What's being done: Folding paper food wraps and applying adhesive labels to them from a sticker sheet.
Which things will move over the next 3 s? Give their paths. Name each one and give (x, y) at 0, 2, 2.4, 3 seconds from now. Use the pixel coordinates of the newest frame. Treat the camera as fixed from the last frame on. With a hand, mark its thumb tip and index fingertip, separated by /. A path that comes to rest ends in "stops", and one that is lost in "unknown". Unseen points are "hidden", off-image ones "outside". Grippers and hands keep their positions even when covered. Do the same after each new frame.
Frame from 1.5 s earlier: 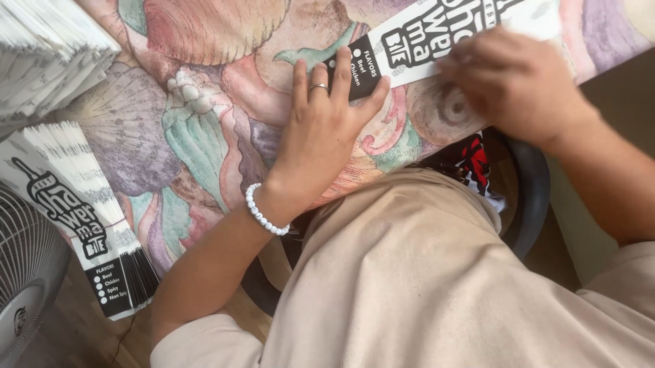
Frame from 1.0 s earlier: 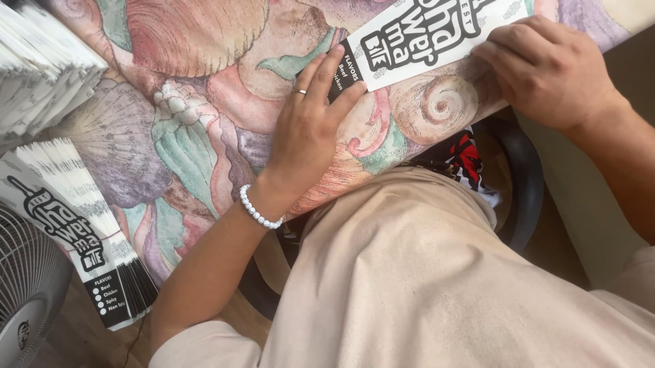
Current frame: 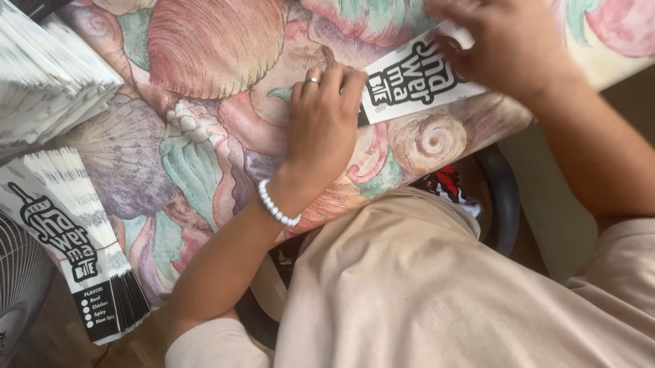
black-and-white printed shawarma paper wrap: (435, 70) outside stops
left hand: (345, 96)/(360, 80) outside outside outside

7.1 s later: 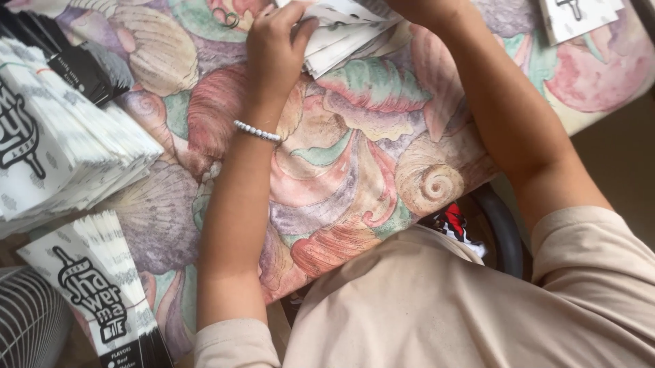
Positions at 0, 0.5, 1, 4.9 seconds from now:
black-and-white printed shawarma paper wrap: (338, 10) outside (352, 82) (301, 68)
left hand: (322, 18)/(313, 15) outside (278, 64)/(275, 74) (264, 97)/(261, 87)

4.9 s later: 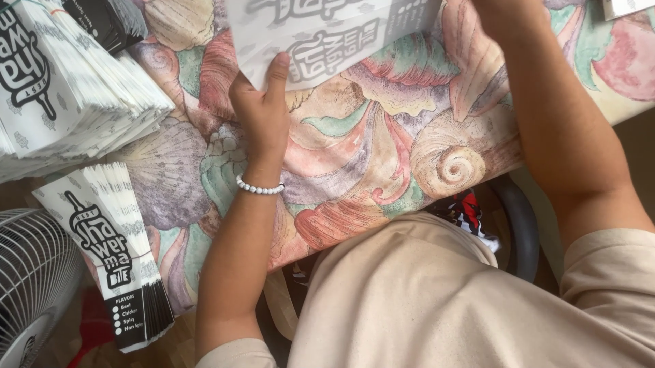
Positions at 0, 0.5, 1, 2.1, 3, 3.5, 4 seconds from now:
black-and-white printed shawarma paper wrap: (327, 29) (328, 23) (387, 125) (383, 130) (378, 136) (376, 135) (392, 128)
left hand: (286, 58)/(284, 47) (286, 57)/(283, 44) (290, 128)/(240, 93) (294, 81)/(303, 81) (304, 83)/(299, 94) (268, 86)/(274, 94) (307, 108)/(322, 78)

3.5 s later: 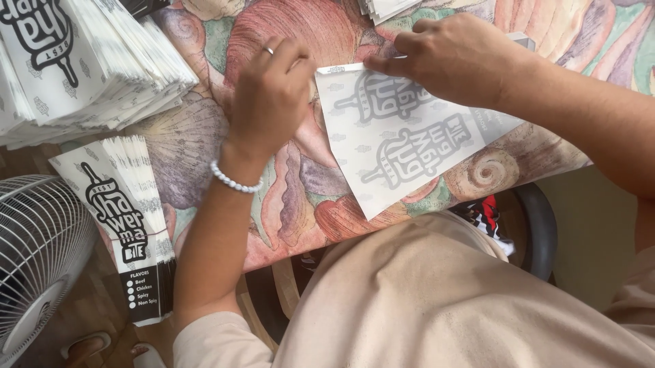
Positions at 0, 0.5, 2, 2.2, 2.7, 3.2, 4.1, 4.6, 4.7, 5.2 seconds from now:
black-and-white printed shawarma paper wrap: (409, 125) (428, 118) (424, 118) (426, 116) (423, 117) (421, 119) (416, 115) (410, 120) (411, 117) (409, 126)
left hand: (301, 62)/(308, 71) (339, 89)/(359, 57) (353, 94)/(386, 56) (350, 97)/(387, 55) (362, 81)/(393, 50) (381, 78)/(398, 54) (369, 89)/(371, 56) (369, 92)/(381, 54) stops
right hand: (417, 59)/(367, 58) (500, 28)/(457, 36) (492, 49)/(484, 42) (519, 53)/(505, 52) (495, 54)/(471, 43) (491, 53)/(464, 42) (492, 59)/(476, 58) (408, 64)/(416, 62) (429, 67)/(430, 60) (401, 77)/(406, 67)

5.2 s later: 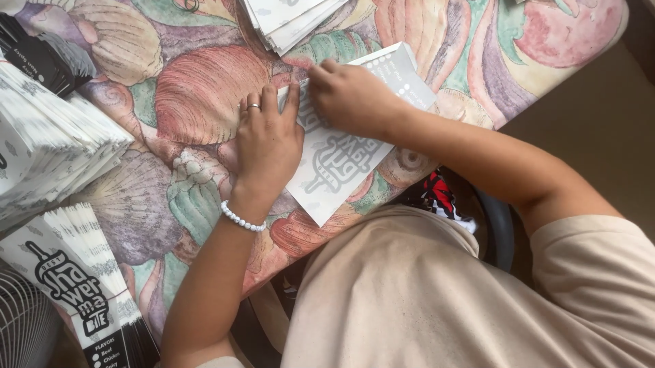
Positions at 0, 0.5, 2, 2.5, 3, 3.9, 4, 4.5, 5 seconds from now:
black-and-white printed shawarma paper wrap: (340, 138) (340, 130) (353, 73) (359, 103) (334, 109) (356, 106) (357, 106) (355, 110) (353, 111)
left hand: (296, 121)/(294, 82) (297, 120)/(296, 84) (312, 109)/(302, 84) (283, 121)/(270, 102) (264, 123)/(264, 113) (293, 164)/(294, 160) (291, 165)/(293, 161) (288, 165)/(289, 160) (284, 168)/(289, 161)
right hand: (321, 99)/(324, 90) (351, 70)/(353, 76) (406, 32)/(420, 17) unknown

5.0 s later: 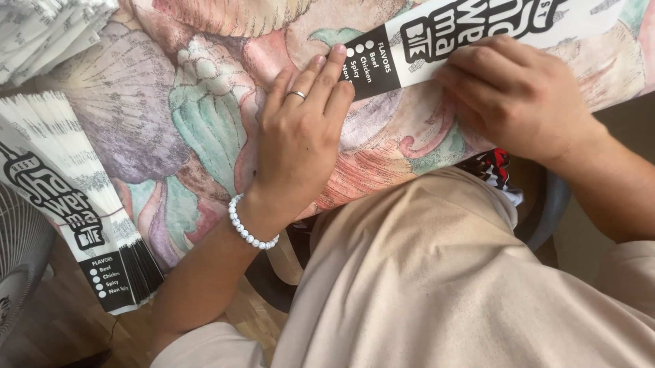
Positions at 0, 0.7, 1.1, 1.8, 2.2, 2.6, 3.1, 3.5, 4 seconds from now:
black-and-white printed shawarma paper wrap: (466, 29) (460, 27) (444, 28) (469, 27) (465, 22) (470, 22) (474, 21) (472, 26) (462, 20)
left hand: (338, 97)/(348, 88) (328, 98)/(353, 88) (320, 99)/(349, 84) (340, 95)/(380, 77) (350, 92)/(383, 79) (341, 92)/(399, 81) (364, 87)/(390, 76) (355, 85)/(392, 64) (362, 91)/(401, 57)
right hand: (439, 79)/(438, 71) (424, 62)/(405, 47) (422, 14)/(396, 11) (467, 78)/(456, 71) (513, 51)/(503, 49) (522, 52)/(512, 47) (524, 46)/(528, 45) (505, 38)/(503, 31) outside

